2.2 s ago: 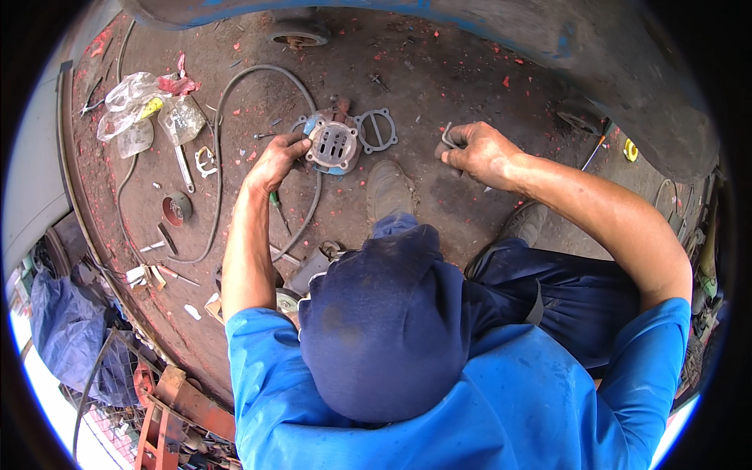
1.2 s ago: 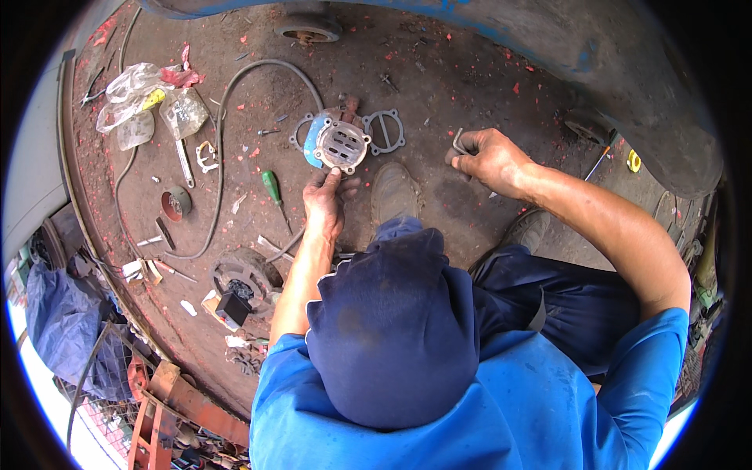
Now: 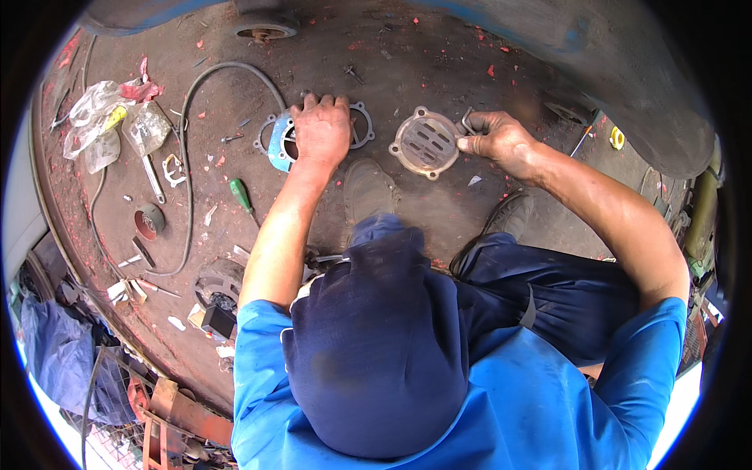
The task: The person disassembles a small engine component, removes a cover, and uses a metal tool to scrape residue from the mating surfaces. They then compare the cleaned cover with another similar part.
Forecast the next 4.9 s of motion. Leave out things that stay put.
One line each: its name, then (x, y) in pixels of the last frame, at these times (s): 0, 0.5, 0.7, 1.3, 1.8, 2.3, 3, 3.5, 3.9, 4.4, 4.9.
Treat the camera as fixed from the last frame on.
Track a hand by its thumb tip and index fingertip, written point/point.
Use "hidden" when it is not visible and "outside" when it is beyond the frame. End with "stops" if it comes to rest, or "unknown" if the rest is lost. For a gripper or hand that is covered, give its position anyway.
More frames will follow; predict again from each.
slotted metal valve plate: (428, 143) (433, 146) (427, 152) (397, 154) (406, 148) (408, 155) (405, 143) (399, 141) (394, 144) (381, 136) (401, 156)
metal hex key: (465, 122) (471, 125) (464, 129) (440, 126) (446, 106) (449, 106) (448, 123) (442, 120) (438, 119) (430, 107) (442, 97)
grey gasket with center bar: (355, 125) (307, 125) (303, 143) stops
left hand: (349, 121)/(339, 104) (287, 121)/(291, 122) (280, 141)/(281, 138) (333, 145)/(345, 144) (375, 187)/(382, 166) (383, 197)/(390, 184) (319, 169)/(286, 148) (323, 162)/(288, 148) (324, 161)/(288, 145) (345, 166)/(348, 155) (366, 188)/(368, 179)
right hand: (457, 143)/(454, 139) (462, 147)/(458, 144) (457, 151)/(452, 150) (430, 152)/(428, 152) (437, 133)/(420, 123) (441, 131)/(422, 122) (437, 140)/(432, 141) (432, 136)/(424, 135) (428, 139)/(421, 139) (420, 132)/(412, 130) (428, 122)/(409, 113)

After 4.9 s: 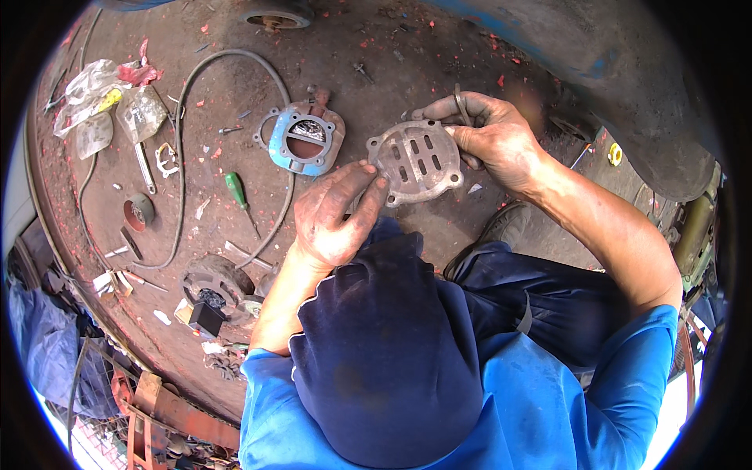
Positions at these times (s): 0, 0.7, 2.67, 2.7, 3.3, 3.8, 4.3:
slotted metal valve plate: (415, 162) (412, 158) (423, 149) (425, 149) (432, 147) (511, 91) (525, 110)
metal hex key: (461, 106) (459, 97) (472, 81) (471, 82) (481, 81) (599, 94) (594, 127)
left hand: (376, 193)/(381, 185) (378, 196)/(381, 191) (383, 191)/(393, 168) (385, 190)/(396, 160) (421, 197)/(424, 158) (445, 69)/(469, 83) (462, 32)/(503, 58)
right hand: (445, 130)/(425, 119) (440, 124)/(421, 109) (452, 112)/(432, 95) (452, 112)/(432, 96) (459, 104)/(445, 92) (579, 108)/(557, 109) (578, 145)/(555, 137)

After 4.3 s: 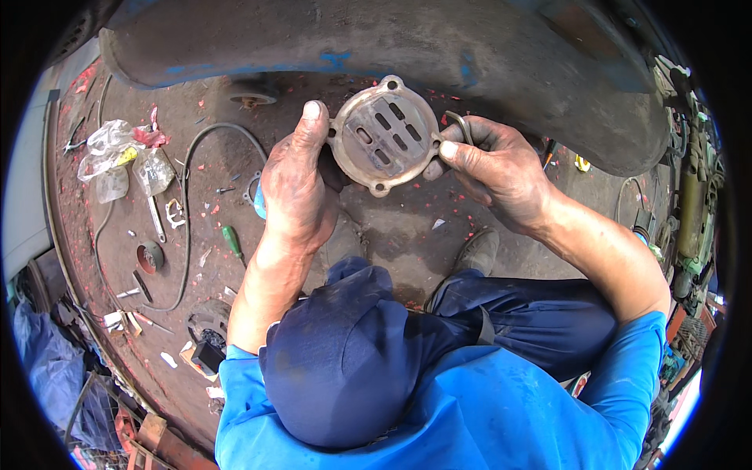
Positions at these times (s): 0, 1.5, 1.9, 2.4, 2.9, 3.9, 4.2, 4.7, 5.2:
slotted metal valve plate: (384, 135) (383, 161) (391, 164) (388, 161) (387, 176) (291, 85) (305, 68) hidden hidden
metal hex key: (463, 126) (445, 133) (450, 135) hidden hidden (494, 72) (496, 66) (591, 135) hidden
left hand: (311, 102)/(364, 104) (342, 168)/(360, 166) (336, 167)/(368, 169) (369, 219)/(367, 170) (382, 284)/(376, 98) (306, 236)/outside (319, 229)/outside unknown
right hand: (444, 146)/(435, 148) (422, 157)/(420, 153) (427, 157)/(423, 154) (424, 134)/(416, 133) (416, 135)/(405, 135) (477, 86)/(447, 87) (485, 85)/(455, 78) (581, 152)/(528, 121) (696, 137)/(671, 74)

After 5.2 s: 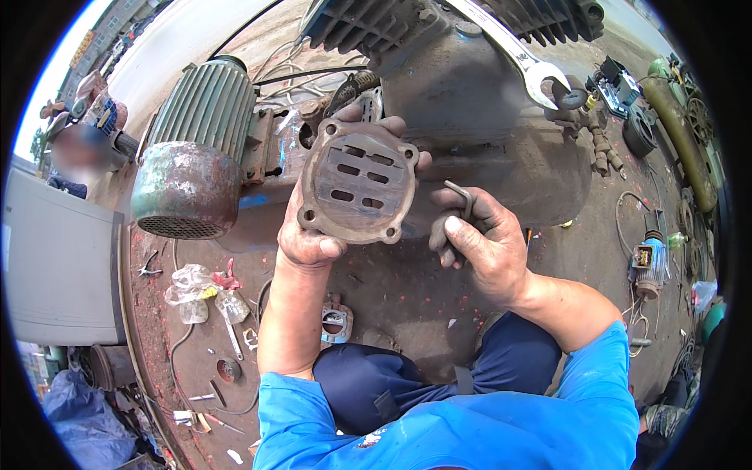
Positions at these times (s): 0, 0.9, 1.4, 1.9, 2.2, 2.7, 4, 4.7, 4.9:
slotted metal valve plate: (360, 181) (421, 201) (423, 202) (423, 202) (425, 203) (424, 199) stops
metal hex key: (465, 197) (479, 210) stops
left hand: (340, 251)/(355, 101) (421, 273)/(420, 121) (419, 274)/(419, 122) (416, 273)/(423, 123) (415, 275)/(424, 124) (412, 276)/(427, 125) (411, 273)/(420, 122) stops
right hand: (452, 221)/(436, 199) (467, 244)/(451, 197) stops

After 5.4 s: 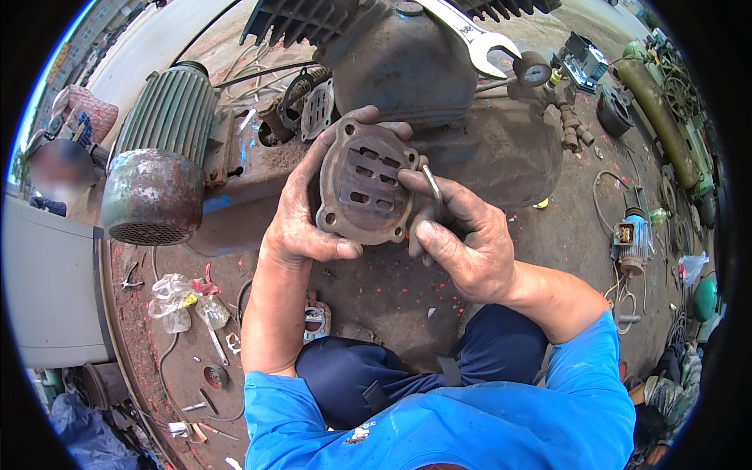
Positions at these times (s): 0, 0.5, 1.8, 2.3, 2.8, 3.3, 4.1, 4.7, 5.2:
slotted metal valve plate: (368, 182) (369, 181) (391, 184) (385, 199) (407, 186) (386, 208) (385, 215) (387, 215) (377, 231)
metal hex key: (434, 187) (436, 186) (437, 164) (438, 161) (440, 159) (429, 175) (430, 181) (433, 185) (414, 200)
slotted valve plate with blue edge: (317, 109) (317, 109) (317, 109) (317, 109) (317, 109) (320, 107) (312, 107) (264, 133) (265, 195)
left hand: (359, 257)/(366, 105) (362, 255)/(365, 102) (370, 264)/(387, 118) (363, 282)/(392, 138) (303, 157)/(304, 138) (329, 143)/(313, 131) (311, 139)/(302, 134) (235, 160)/(237, 160) (244, 218)/(246, 215)
right hand: (422, 229)/(406, 177) (423, 230)/(406, 177) (435, 190)/(420, 181) (424, 183)/(393, 172) (440, 174)/(416, 161) (424, 193)/(411, 193) (422, 197)/(409, 196) (425, 200)/(410, 198) (407, 217)/(400, 215)

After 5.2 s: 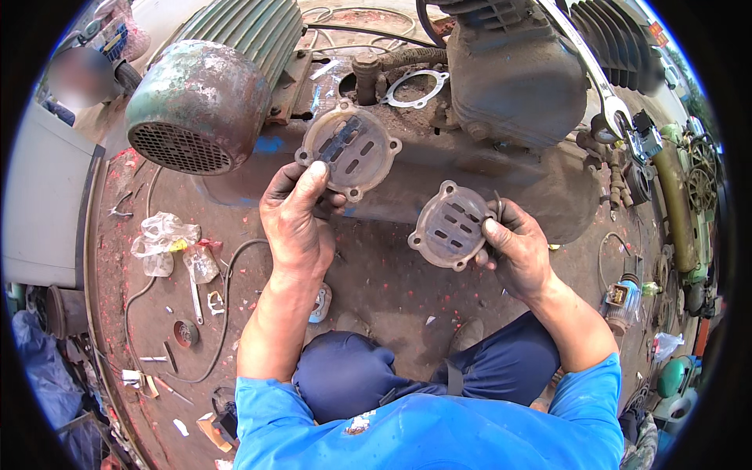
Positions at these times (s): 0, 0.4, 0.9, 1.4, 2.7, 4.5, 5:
slotted metal valve plate: (452, 226) (440, 232) (435, 234) (413, 249) (425, 266) (408, 264) (408, 264)
metal hex key: (498, 207) (484, 209) (470, 210) (442, 222) (432, 234) stops
slotted valve plate with blue edge: (348, 149) (362, 175) (366, 219) (359, 231) (400, 270) (365, 260) (366, 260)
left hand: (317, 166)/(316, 165) (329, 188)/(334, 189) (341, 232)/(342, 229) (347, 252)/(343, 243) (393, 302)/(395, 247) (376, 300)/(359, 221) (377, 300)/(363, 223)
right hand: (492, 221)/(476, 217) (478, 222)/(466, 219) (463, 222)/(455, 223) (435, 233)/(429, 237) (429, 247)/(424, 254) (422, 247)/(420, 250) (423, 247)/(422, 252)

